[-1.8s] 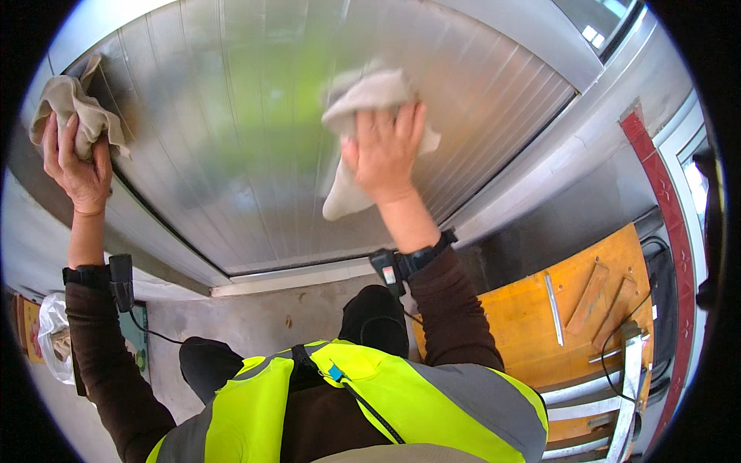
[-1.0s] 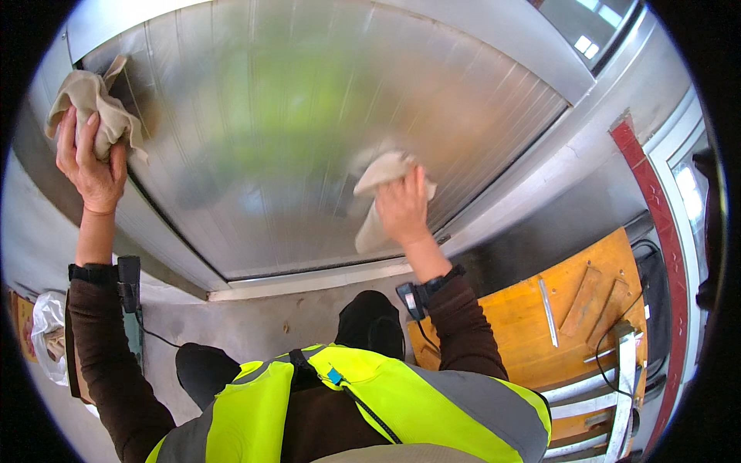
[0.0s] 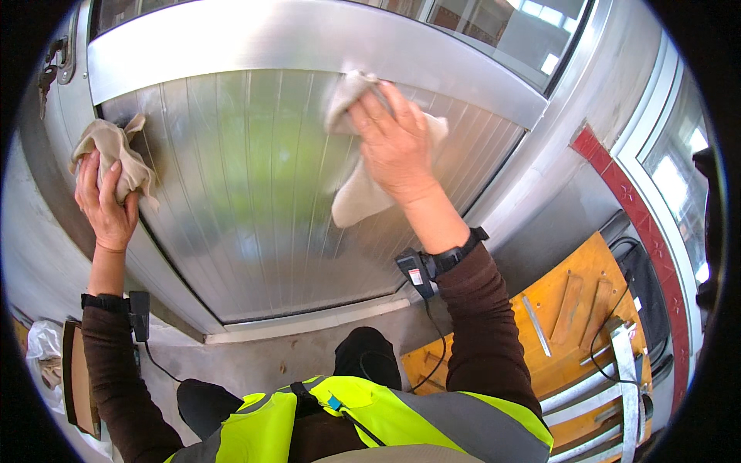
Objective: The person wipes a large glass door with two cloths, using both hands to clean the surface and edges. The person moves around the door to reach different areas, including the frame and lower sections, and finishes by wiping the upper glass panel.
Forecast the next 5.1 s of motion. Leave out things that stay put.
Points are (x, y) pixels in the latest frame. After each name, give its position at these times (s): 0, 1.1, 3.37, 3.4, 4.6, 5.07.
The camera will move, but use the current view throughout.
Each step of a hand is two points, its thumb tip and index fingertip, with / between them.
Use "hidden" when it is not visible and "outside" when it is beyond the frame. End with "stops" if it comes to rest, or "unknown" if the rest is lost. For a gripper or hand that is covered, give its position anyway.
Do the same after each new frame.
crumpled beige cloth: (113, 160) (116, 161) (282, 170) (286, 151) (229, 172) (219, 188)
folded off-white cloth: (376, 133) (407, 144) (442, 64) (443, 65) (451, 68) (450, 66)
left hand: (125, 179)/(114, 159) (127, 185)/(119, 165) (293, 189)/(303, 157) (296, 170)/(305, 139) (243, 182)/(248, 153) (231, 196)/(238, 167)
right hand: (369, 128)/(353, 105) (396, 164)/(392, 131) (440, 69)/(434, 28) (440, 69)/(434, 28) (449, 73)/(446, 31) (449, 74)/(447, 32)

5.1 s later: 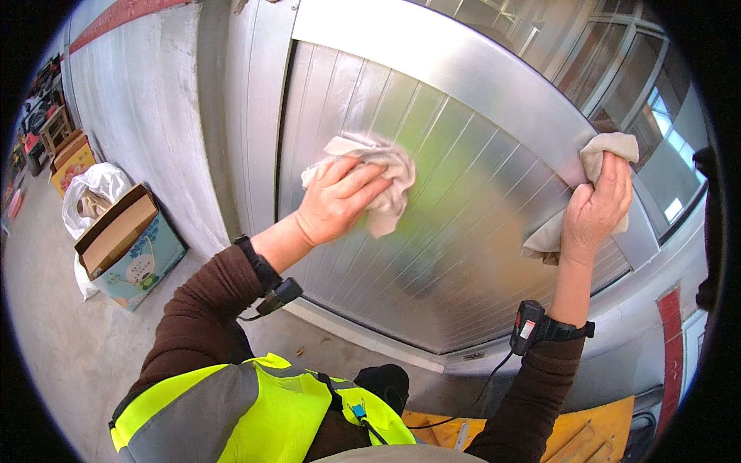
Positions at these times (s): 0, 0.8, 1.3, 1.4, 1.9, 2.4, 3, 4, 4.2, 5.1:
crumpled beige cloth: (368, 176) (361, 109) (356, 140) (353, 101) (334, 118) (313, 158) (334, 97) (393, 124) (459, 158) (315, 122)
folded off-white cloth: (600, 179) (598, 179) (599, 181) (599, 182) (601, 182) (602, 181) (602, 185) (596, 175) (590, 173) (593, 196)
left hand: (374, 190)/(395, 169) (359, 122)/(380, 95) (352, 142)/(375, 124) (350, 102)/(375, 75) (329, 117)/(347, 89) (318, 162)/(329, 135) (337, 112)/(340, 71) (397, 135)/(416, 100) (483, 192)/(505, 172) (309, 135)/(318, 107)
right hand: (596, 186)/(609, 147) (594, 188)/(609, 148) (594, 188)/(609, 148) (594, 188)/(609, 148) (596, 189)/(611, 151) (596, 191)/(612, 153) (594, 191)/(611, 152) (588, 181)/(602, 141) (587, 183)/(594, 140) (586, 210)/(600, 172)

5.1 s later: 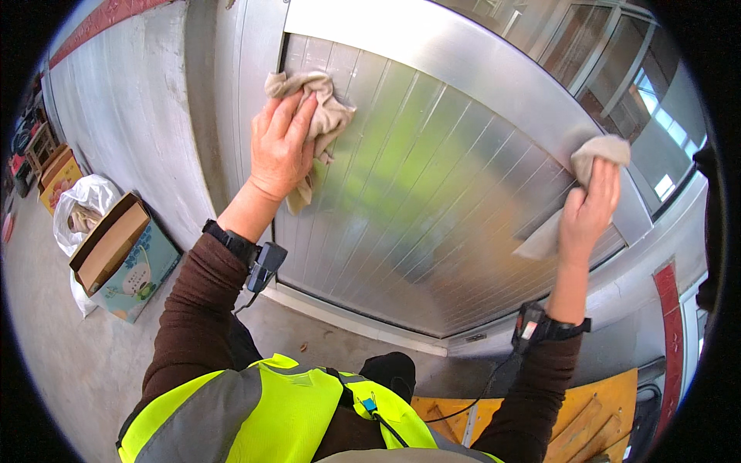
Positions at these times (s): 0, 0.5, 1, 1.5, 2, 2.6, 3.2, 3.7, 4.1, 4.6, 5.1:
crumpled beige cloth: (310, 116) (316, 100) (314, 103) (314, 104) (316, 109) (298, 151) (310, 152) (291, 188) (311, 173) (246, 235) (226, 278)
folded off-white cloth: (591, 179) (549, 219) (537, 206) (531, 219) (528, 250) (480, 205) (402, 283) (511, 185) (386, 200) (362, 266) (368, 249)
left hand: (305, 129)/(314, 100) (318, 105)/(330, 69) (313, 110)/(322, 80) (310, 111)/(322, 81) (314, 111)/(323, 80) (301, 122)/(316, 92) (309, 130)/(322, 97) (317, 131)/(329, 100) (322, 130)/(335, 102) (237, 246)/(242, 218) (220, 284)/(217, 264)
right hand: (584, 193)/(596, 156) (542, 227)/(564, 196) (528, 209)/(538, 183) (522, 215)/(533, 190) (511, 252)/(535, 234) (458, 221)/(459, 190) (390, 293)/(372, 282) (508, 177)/(505, 141) (368, 211)/(350, 195) (347, 284)/(329, 270) (384, 248)/(360, 236)

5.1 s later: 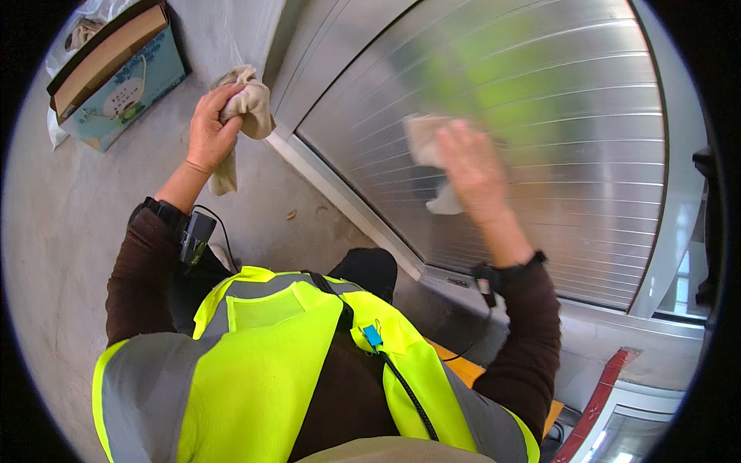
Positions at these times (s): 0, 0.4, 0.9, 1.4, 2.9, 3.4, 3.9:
crumpled beige cloth: (243, 110) (246, 114) (247, 133) (227, 132) (185, 167) (208, 141) (241, 132)
folded off-white cloth: (442, 150) (541, 100) (382, 108) (527, 59) (350, 125) (444, 114) (545, 107)
left hand: (231, 116)/(239, 89) (236, 122)/(240, 95) (235, 154)/(244, 121) (219, 147)/(224, 117) (178, 185)/(177, 155) (198, 159)/(200, 131) (229, 146)/(235, 118)
right hand: (458, 160)/(443, 133) (530, 111)/(536, 63) (371, 130)/(363, 105) (532, 59)/(518, 17) (338, 145)/(332, 127) (437, 124)/(424, 103) (548, 111)/(531, 75)

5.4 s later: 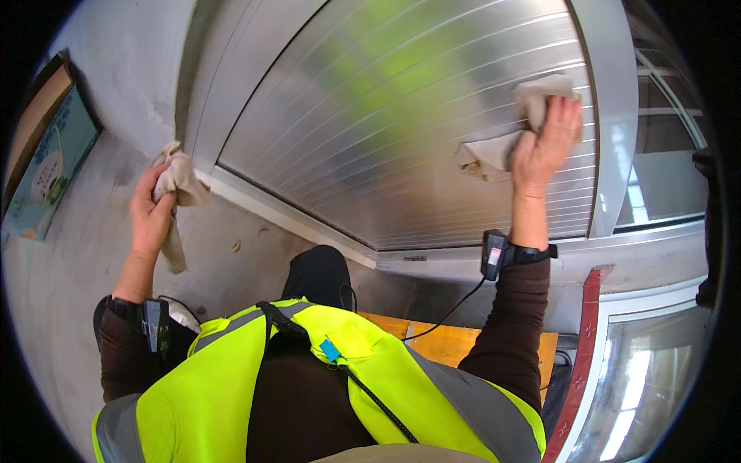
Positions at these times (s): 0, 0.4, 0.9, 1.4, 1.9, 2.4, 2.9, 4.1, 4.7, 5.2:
folded off-white cloth: (535, 118) (399, 143) (554, 124) (530, 127) (531, 127) (516, 162) (467, 183) (452, 174) (445, 184) (553, 105)
left hand: (166, 196)/(169, 167) (164, 199)/(166, 173) (165, 195)/(165, 169) (172, 194)/(173, 168) (169, 191)/(169, 166) (170, 185)/(171, 160) (171, 183)/(171, 159) stops
right hand: (538, 129)/(553, 93) (402, 159)/(385, 135) (570, 129)/(568, 100) (536, 131)/(541, 105) (531, 130)/(537, 104) (516, 161)/(525, 134) (462, 151)/(509, 113) (451, 131)/(517, 104) (435, 149)/(490, 116) (540, 100)/(576, 87)

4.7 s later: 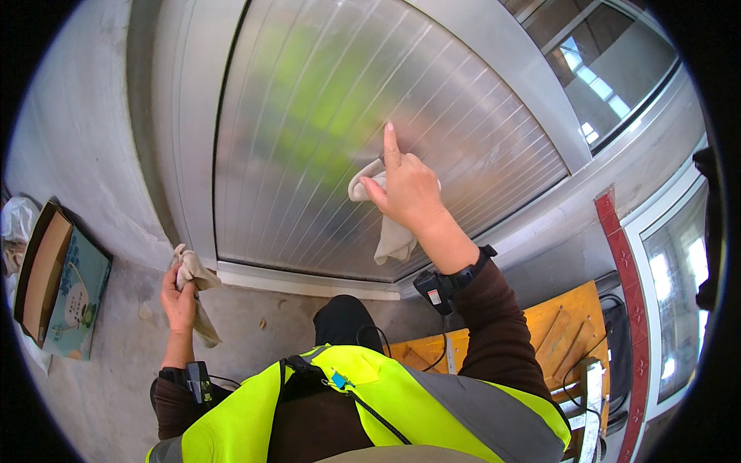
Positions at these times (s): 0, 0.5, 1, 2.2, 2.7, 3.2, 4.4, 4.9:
crumpled beige cloth: (195, 273) (196, 273) (193, 277) (192, 275) (182, 287) (173, 297) (163, 324) (174, 285)
folded off-white cloth: (388, 203) (434, 82) (350, 167) (335, 26) (268, 147) (256, 195) (277, 244) (360, 156)
left hand: (189, 282)/(184, 263) (189, 283)/(184, 263) (189, 286)/(182, 267) (187, 287)/(180, 268) (181, 301)/(174, 281) (173, 312)/(163, 293) (166, 336)/(155, 317) (174, 297)/(165, 278)
right hand: (366, 177)/(396, 125) (424, 85)/(440, 52) (364, 178)/(337, 169) (350, 35)/(309, 17) (275, 172)/(246, 159) (263, 207)/(249, 204) (292, 254)/(278, 255) (366, 172)/(337, 167)

